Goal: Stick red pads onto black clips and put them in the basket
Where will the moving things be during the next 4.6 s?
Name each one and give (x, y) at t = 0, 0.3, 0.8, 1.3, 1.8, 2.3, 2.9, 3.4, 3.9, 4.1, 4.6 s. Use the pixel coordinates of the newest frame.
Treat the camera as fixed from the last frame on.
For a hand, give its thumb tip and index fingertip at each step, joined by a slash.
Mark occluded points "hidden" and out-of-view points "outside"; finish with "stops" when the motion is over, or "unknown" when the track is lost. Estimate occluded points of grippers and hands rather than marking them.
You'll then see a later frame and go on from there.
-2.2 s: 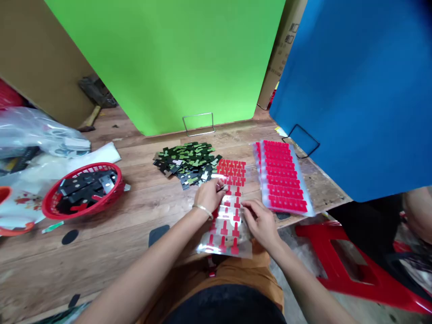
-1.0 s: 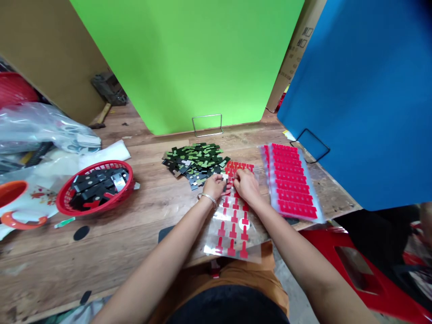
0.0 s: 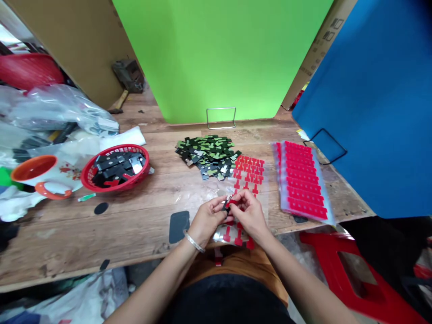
black clip: (227, 204) (226, 205) (227, 204) (227, 205) (227, 204) (228, 204) (230, 206) (226, 214) hidden hidden hidden
right hand: (232, 205)/(235, 202) (231, 207)/(234, 203) (233, 207)/(235, 204) (232, 207)/(235, 204) (232, 207)/(233, 204) (237, 201)/(236, 200) (236, 201)/(238, 201) (234, 202)/(232, 209) stops

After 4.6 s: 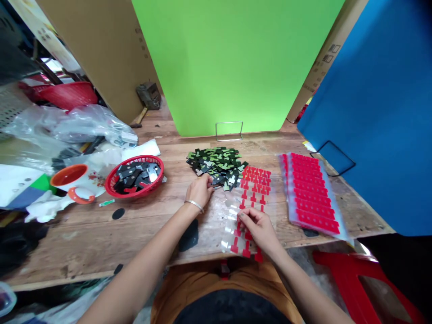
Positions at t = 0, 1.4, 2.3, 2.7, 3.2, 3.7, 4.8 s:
black clip: (211, 184) (229, 198) (239, 176) (237, 189) (231, 217) stops
red pad: hidden (245, 178) (247, 182) (246, 186) (238, 211) (235, 216) (236, 215)
left hand: (213, 188)/(213, 183) (235, 196)/(233, 195) (241, 179)/(243, 176) (235, 191)/(239, 184) (233, 219)/(232, 215) (235, 225)/(233, 209) (237, 221)/(234, 209)
right hand: (242, 214)/(239, 219) (245, 181)/(244, 178) (249, 183)/(250, 183) (248, 191)/(252, 192) (237, 211)/(242, 208) (234, 218)/(239, 215) (234, 217)/(237, 216)

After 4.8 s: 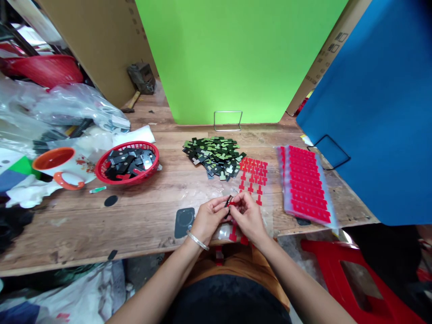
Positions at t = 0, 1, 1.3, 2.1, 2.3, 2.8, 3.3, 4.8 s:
black clip: (228, 202) (229, 206) (229, 205) (228, 205) (228, 205) (212, 208) hidden hidden
red pad: (233, 203) (231, 201) (231, 202) (230, 198) (230, 199) (217, 200) hidden hidden
left hand: (234, 209)/(231, 198) (234, 208)/(233, 198) (234, 209)/(234, 198) (231, 207)/(230, 196) (231, 206)/(230, 196) (214, 197)/(215, 199) (179, 178)/(180, 173) (224, 202)/(220, 201)
right hand: (231, 206)/(234, 204) (238, 200)/(236, 200) (236, 199)/(237, 201) (234, 196)/(232, 195) (234, 193)/(232, 197) (228, 197)/(224, 203) (230, 187)/(228, 189) (258, 178)/(255, 177)

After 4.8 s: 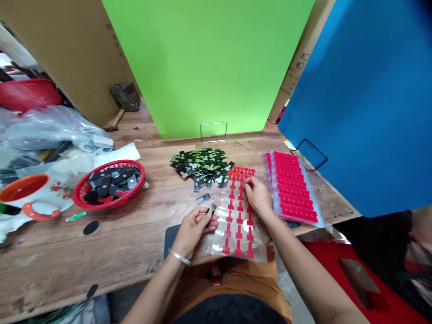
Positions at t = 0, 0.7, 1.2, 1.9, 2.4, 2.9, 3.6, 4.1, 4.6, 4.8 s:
black clip: (211, 212) (237, 184) (236, 185) (226, 213) (226, 216) (226, 214) (226, 212) (226, 215) stops
red pad: (243, 183) (245, 183) (247, 183) (233, 207) (231, 211) stops
left hand: (214, 215)/(210, 214) (239, 182)/(237, 183) (240, 180)/(236, 182) (231, 217)/(228, 208) (231, 221)/(228, 212) (231, 221)/(228, 213) (232, 219)/(229, 212) stops
right hand: (247, 186)/(244, 185) (249, 184)/(246, 183) (252, 183)/(249, 183) (232, 209)/(237, 206) (230, 214)/(233, 211) (229, 214)/(232, 211) (229, 214)/(232, 211) (235, 210)/(232, 210) stops

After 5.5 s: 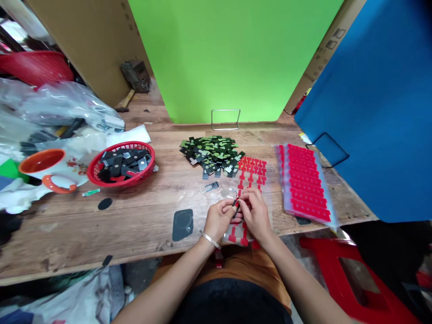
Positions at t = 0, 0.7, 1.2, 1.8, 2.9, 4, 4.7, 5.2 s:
clear sheet of red pads: (249, 199) (249, 199) (249, 199) (249, 199) (249, 199) (253, 215) stops
black clip: (236, 205) (237, 207) (236, 209) (127, 155) hidden hidden hidden hidden
black clip: hidden hidden hidden hidden (220, 197) (217, 203) (227, 188) (235, 168)
left hand: (241, 207)/(240, 203) (242, 209)/(241, 203) (242, 210)/(242, 206) (146, 155)/(139, 146) (214, 191)/(217, 199) (220, 197)/(218, 198) (231, 185)/(232, 185) (237, 167)/(238, 169)
right hand: (245, 201)/(241, 202) (237, 205)/(238, 201) (243, 196)/(242, 207) (239, 201)/(236, 211) (231, 199)/(229, 203) (241, 203)/(250, 188) (245, 177)/(244, 175) (244, 176)/(243, 177)

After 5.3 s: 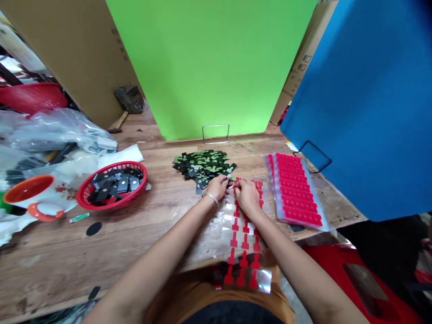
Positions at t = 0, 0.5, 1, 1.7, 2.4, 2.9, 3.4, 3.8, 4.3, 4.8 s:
black clip: (228, 181) (229, 172) (234, 178) (224, 210) (223, 216) stops
red pad: (237, 184) (238, 183) (239, 184) (233, 208) (229, 215) stops
left hand: (231, 181)/(232, 182) (230, 177)/(234, 176) (233, 179)/(237, 182) (227, 216)/(224, 208) (230, 221)/(228, 212) (230, 222)/(228, 212) (230, 219)/(228, 211) stops
right hand: (238, 188)/(236, 188) (240, 190)/(237, 189) (242, 188)/(241, 188) (234, 210)/(237, 207) (229, 215)/(231, 213) (229, 215)/(230, 214) (229, 215)/(229, 214) (231, 216)/(229, 215) (232, 210)/(232, 212) (232, 211)/(232, 211)

